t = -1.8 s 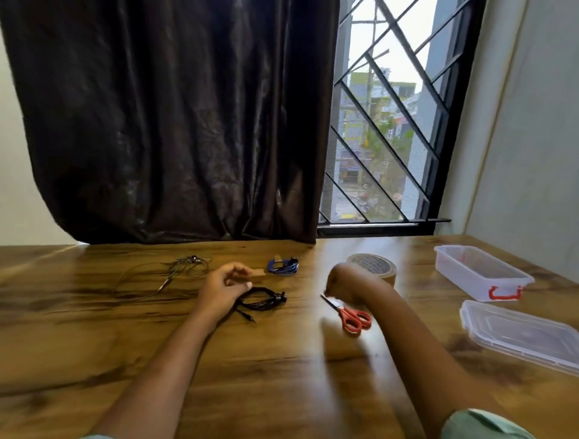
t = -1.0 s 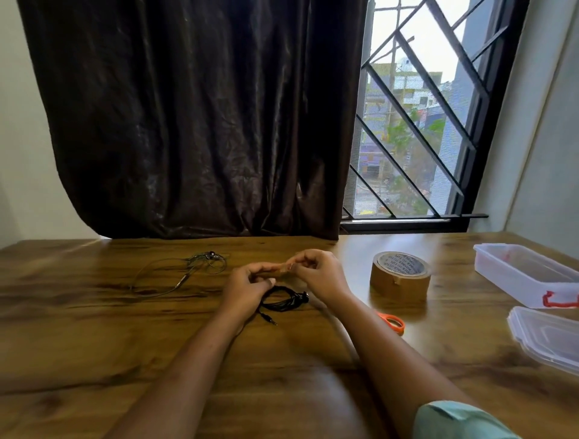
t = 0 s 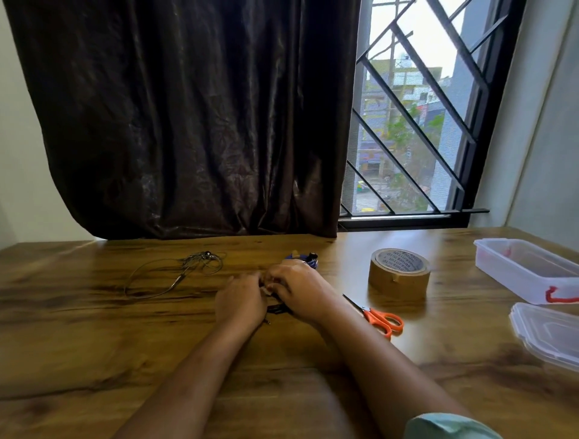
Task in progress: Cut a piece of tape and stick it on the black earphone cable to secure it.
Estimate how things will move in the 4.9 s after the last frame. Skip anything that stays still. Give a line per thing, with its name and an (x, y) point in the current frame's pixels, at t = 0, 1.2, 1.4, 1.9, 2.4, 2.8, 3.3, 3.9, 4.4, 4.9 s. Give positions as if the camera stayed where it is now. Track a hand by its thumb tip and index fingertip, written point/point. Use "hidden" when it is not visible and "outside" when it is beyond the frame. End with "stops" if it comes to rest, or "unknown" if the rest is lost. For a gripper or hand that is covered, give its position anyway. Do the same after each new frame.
black earphone cable: (279, 306) (279, 294) (280, 294) (279, 293) (280, 295) (280, 295) (280, 295) (279, 291) (277, 291) (270, 276)
small piece of brown tape: (268, 290) hidden hidden hidden (282, 270) (279, 272) (281, 270) (280, 265) (272, 266) (268, 261)
left hand: (262, 282)/(266, 274) (277, 275)/(283, 261) (274, 273)/(280, 259) (281, 278)/(284, 262) (283, 274)/(284, 263) (279, 274)/(279, 267) (280, 273)/(281, 260) (276, 266)/(277, 253) (270, 262)/(271, 262) (251, 275)/(252, 266)
right hand: (269, 282)/(261, 282) (279, 279)/(278, 259) (279, 277)/(277, 257) (280, 272)/(280, 257) (284, 273)/(282, 263) (282, 268)/(278, 269) (277, 267)/(280, 264) (281, 260)/(281, 257) (270, 274)/(273, 270) (277, 267)/(283, 268)

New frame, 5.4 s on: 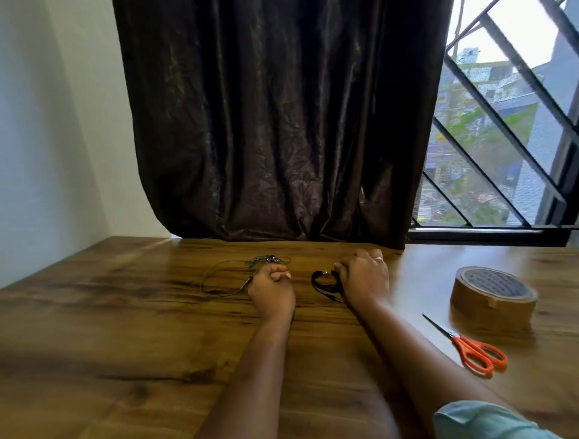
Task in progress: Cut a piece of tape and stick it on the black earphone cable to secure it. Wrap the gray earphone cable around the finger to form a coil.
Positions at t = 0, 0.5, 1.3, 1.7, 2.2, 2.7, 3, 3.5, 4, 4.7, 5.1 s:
black earphone cable: (327, 283) (343, 294) stops
gray earphone cable: (237, 275) (257, 266) (334, 280) (351, 277) (353, 271) (342, 289) (344, 285) (351, 296) (335, 281) (352, 297) (351, 303)
left hand: (283, 276)/(287, 268) (257, 272)/(257, 266) (328, 270)/(321, 281) (327, 250)/(331, 267) (282, 247)/(298, 252) (282, 249)/(288, 246) (324, 265)/(289, 241) (348, 288)/(366, 272) (318, 248)/(329, 243) (342, 261)/(352, 269) (349, 264)/(355, 267)
right hand: (340, 260)/(341, 263) (265, 276)/(269, 270) (371, 279)/(353, 268) (407, 275)/(397, 275) (404, 272)/(415, 258) (420, 234)/(367, 241) (425, 237)/(363, 249) (415, 232)/(378, 249) (372, 302)/(360, 279) (399, 313)/(361, 266) (417, 287)/(374, 267)

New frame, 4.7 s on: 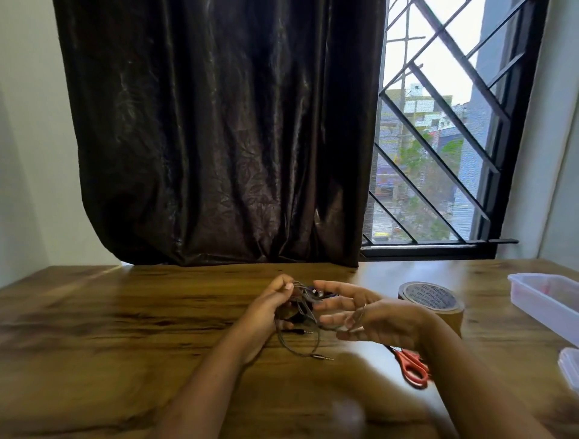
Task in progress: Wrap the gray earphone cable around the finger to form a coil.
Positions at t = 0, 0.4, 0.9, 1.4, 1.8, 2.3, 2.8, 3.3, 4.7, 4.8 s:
gray earphone cable: (305, 319) (305, 325) (307, 327) (300, 317) (294, 298) (307, 310) (304, 297) (302, 312) (318, 295) (316, 297)
left hand: (292, 284)/(302, 291) (298, 287)/(305, 289) (285, 275)/(305, 283) (290, 287)/(273, 241) (273, 278)/(252, 239) (280, 291)/(278, 250) (285, 288)/(277, 296) (301, 289)/(306, 289) (317, 276)/(313, 269) (317, 292)/(317, 281)
right hand: (342, 333)/(311, 288) (364, 305)/(325, 287) (305, 302)/(314, 298) (336, 275)/(327, 276) (347, 269)/(331, 277) (343, 265)/(303, 289) (315, 294)/(323, 240) (302, 289)/(307, 243) (324, 271)/(320, 270) (322, 273)/(318, 270)

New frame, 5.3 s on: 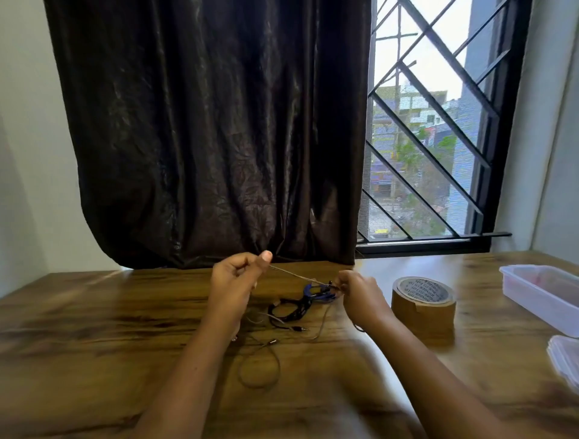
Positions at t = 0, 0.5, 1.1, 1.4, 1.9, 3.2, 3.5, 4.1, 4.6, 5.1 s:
gray earphone cable: (289, 317) (282, 328) (276, 308) (300, 283) (282, 278) (272, 303) (258, 302) (259, 308) (264, 326) (277, 294)
left hand: (268, 251)/(264, 276) (290, 278)/(312, 269) (253, 270)/(258, 264) (268, 279)/(274, 268) (213, 250)/(221, 251) (178, 263)/(182, 259) (144, 286)/(154, 277) (112, 291)/(125, 291) (228, 284)/(225, 283) (262, 276)/(267, 276)
right hand: (352, 289)/(334, 288) (305, 284)/(293, 257) (303, 277)/(303, 297) (368, 235)/(357, 247) (336, 259)/(337, 276) (299, 288)/(307, 304) (313, 274)/(315, 294) (319, 298)/(309, 287) (307, 287)/(299, 286) (315, 282)/(314, 284)

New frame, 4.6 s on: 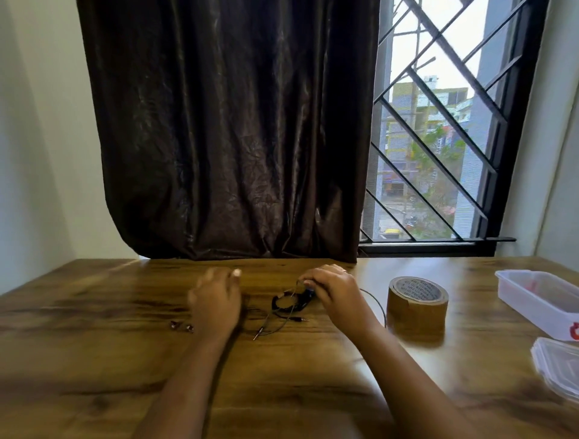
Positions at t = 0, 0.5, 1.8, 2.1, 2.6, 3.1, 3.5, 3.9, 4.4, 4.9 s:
gray earphone cable: (267, 315) (279, 286) (299, 330) (277, 306) (235, 310) (283, 333) (281, 328) (295, 343) (297, 351) (284, 302)
left hand: (236, 276)/(233, 275) (266, 269)/(271, 270) (292, 275)/(292, 256) (266, 258)/(275, 271) (158, 258)/(165, 259) (298, 282)/(304, 282) (272, 245)/(294, 266) (315, 284)/(317, 285) (280, 274)/(288, 286) (276, 256)/(277, 232)
right hand: (307, 281)/(300, 280) (314, 277)/(313, 279) (315, 284)/(312, 288) (315, 273)/(322, 283) (325, 278)/(330, 289) (306, 277)/(311, 284) (325, 275)/(330, 283) (326, 276)/(315, 277) (314, 298)/(304, 287) (302, 298)/(295, 288)

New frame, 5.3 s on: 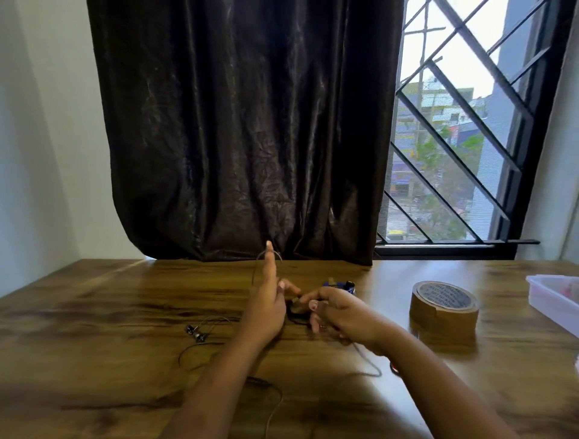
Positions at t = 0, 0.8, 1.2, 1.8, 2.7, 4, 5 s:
gray earphone cable: (280, 303) (319, 291) (319, 303) (287, 279) (281, 274) (300, 287) (319, 294)
left hand: (286, 279)/(269, 235) (310, 288)/(332, 283) (317, 302)/(339, 303) (289, 263)/(298, 248) (285, 269)/(281, 239) (303, 272)/(321, 261) (312, 273)/(334, 291)
right hand: (309, 302)/(299, 302) (360, 257)/(348, 252) (352, 257)/(339, 240) (322, 287)/(308, 275) (291, 294)/(283, 296) (327, 288)/(318, 282) (337, 291)/(332, 286)

